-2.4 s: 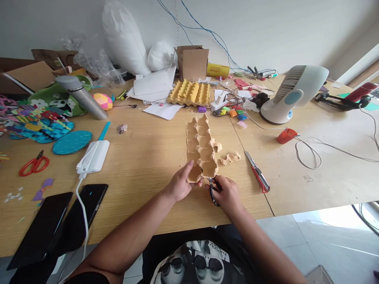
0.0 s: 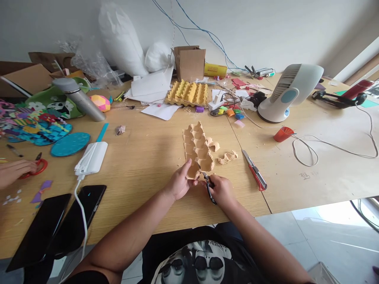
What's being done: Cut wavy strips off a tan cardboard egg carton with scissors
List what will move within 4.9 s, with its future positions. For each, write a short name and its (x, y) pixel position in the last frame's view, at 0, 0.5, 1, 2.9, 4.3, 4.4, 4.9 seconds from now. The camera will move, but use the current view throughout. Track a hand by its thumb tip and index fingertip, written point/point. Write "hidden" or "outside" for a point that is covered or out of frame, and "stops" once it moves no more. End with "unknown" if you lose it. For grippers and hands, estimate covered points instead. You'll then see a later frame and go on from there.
tan two-row egg carton piece: (197, 148) (189, 142) (180, 135) hidden (192, 139) (190, 139) (189, 137)
black-handled scissors: (208, 185) (210, 187) (219, 196) (213, 193) (210, 191) stops
right hand: (203, 181)/(213, 188) (202, 182)/(213, 189) (209, 199)/(220, 203) (208, 192)/(208, 202) (203, 192)/(208, 200) (202, 192)/(208, 200) (200, 193)/(211, 200)

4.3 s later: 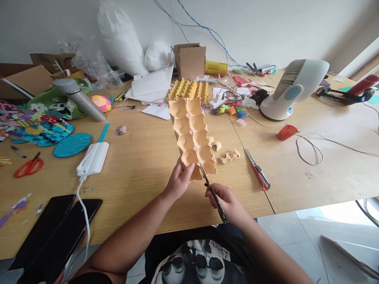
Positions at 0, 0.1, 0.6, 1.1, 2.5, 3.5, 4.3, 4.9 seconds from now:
tan two-row egg carton piece: (192, 138) (191, 138) (189, 137) (193, 139) (197, 138) (203, 141) (206, 145) (205, 151)
black-handled scissors: (212, 192) (211, 192) (211, 191) (210, 189) (212, 192) (218, 195) (229, 162) (230, 162)
left hand: (193, 163)/(193, 153) (193, 163)/(193, 153) (193, 163)/(194, 153) (195, 164)/(194, 154) (196, 166)/(196, 154) (199, 169)/(199, 155) (199, 169)/(203, 157) (203, 172)/(205, 161)
right hand: (205, 192)/(210, 201) (204, 192)/(210, 200) (201, 193)/(213, 200) (200, 192)/(212, 197) (204, 193)/(214, 201) (212, 202)/(220, 206) (216, 174)/(216, 166) (220, 176)/(219, 168)

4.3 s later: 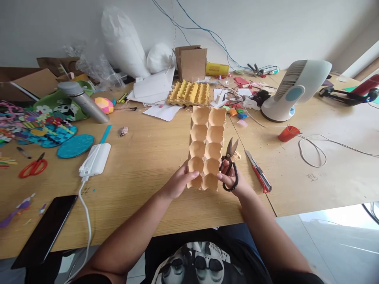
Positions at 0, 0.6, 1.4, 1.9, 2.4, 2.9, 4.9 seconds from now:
tan two-row egg carton piece: (206, 147) (205, 152) (206, 156) (207, 158) (206, 157) (206, 160) (173, 141)
black-handled scissors: (229, 163) (230, 163) (230, 165) (230, 166) (229, 165) (228, 165) (212, 184)
left hand: (199, 171)/(203, 159) (203, 174)/(205, 162) (204, 179)/(206, 167) (203, 173)/(205, 165) (202, 171)/(202, 162) (197, 169)/(205, 162) (182, 156)/(176, 146)
right hand: (216, 175)/(216, 167) (220, 177)/(219, 170) (219, 180)/(218, 170) (216, 178)/(216, 170) (215, 179)/(217, 170) (215, 178)/(211, 171) (206, 186)/(216, 192)

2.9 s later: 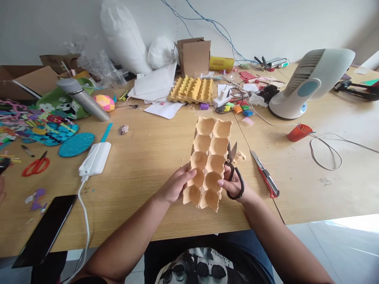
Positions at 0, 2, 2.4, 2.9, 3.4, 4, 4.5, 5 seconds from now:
tan two-row egg carton piece: (208, 162) (174, 141) (180, 141) (183, 141) (189, 138) (192, 140) (187, 137) (187, 136)
black-handled scissors: (232, 168) (215, 187) (215, 188) (212, 186) (212, 181) (213, 184) stops
left hand: (198, 172)/(207, 164) (182, 157)/(177, 146) (189, 162)/(181, 149) (188, 161)/(184, 150) (192, 161)/(189, 155) stops
right hand: (218, 183)/(214, 173) (208, 190)/(218, 196) (207, 189)/(218, 196) (205, 186)/(216, 194) (206, 181)/(212, 191) (206, 184)/(212, 196) (205, 185)/(216, 192) (204, 184)/(214, 193)

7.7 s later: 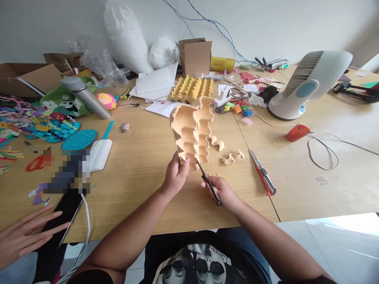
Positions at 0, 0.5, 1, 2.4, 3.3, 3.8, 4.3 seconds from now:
tan two-row egg carton piece: (194, 134) (188, 132) (185, 131) (193, 135) (204, 155) (207, 161) (208, 159)
black-handled scissors: (209, 184) (209, 181) (209, 182) (209, 182) (229, 165) (228, 175) (228, 169)
left hand: (188, 158)/(190, 152) (187, 158)/(189, 156) (187, 158)/(190, 156) (189, 159)/(192, 157) (200, 171)/(208, 164) (205, 176)/(208, 174) (205, 174)/(206, 170)
right hand: (198, 184)/(210, 190) (201, 182)/(210, 191) (201, 181)/(210, 190) (199, 185)/(211, 190) (218, 170)/(215, 170) (214, 179)/(206, 166) (213, 177)/(211, 169)

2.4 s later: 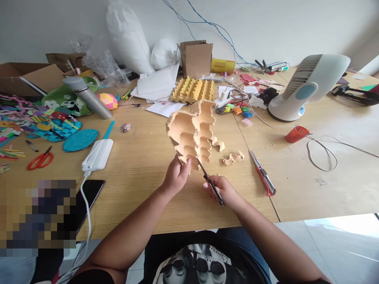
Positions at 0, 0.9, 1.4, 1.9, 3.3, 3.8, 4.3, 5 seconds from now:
tan two-row egg carton piece: (194, 136) (204, 155) (207, 161) (208, 159) (190, 171) (199, 142) (203, 146) (186, 131)
black-handled scissors: (210, 182) (230, 165) (228, 175) (228, 169) (245, 160) (235, 161) (232, 162) (226, 164)
left hand: (189, 159)/(193, 157) (200, 171)/(208, 164) (206, 176)/(208, 174) (205, 174)/(206, 170) (165, 152)/(177, 149) (197, 163)/(200, 152) (196, 165)/(200, 153) (186, 157)/(187, 145)
right hand: (200, 185)/(212, 190) (219, 170)/(215, 170) (214, 178)/(207, 166) (214, 176)/(211, 169) (231, 163)/(229, 161) (214, 168)/(217, 156) (218, 168)/(217, 162) (215, 170)/(216, 162)

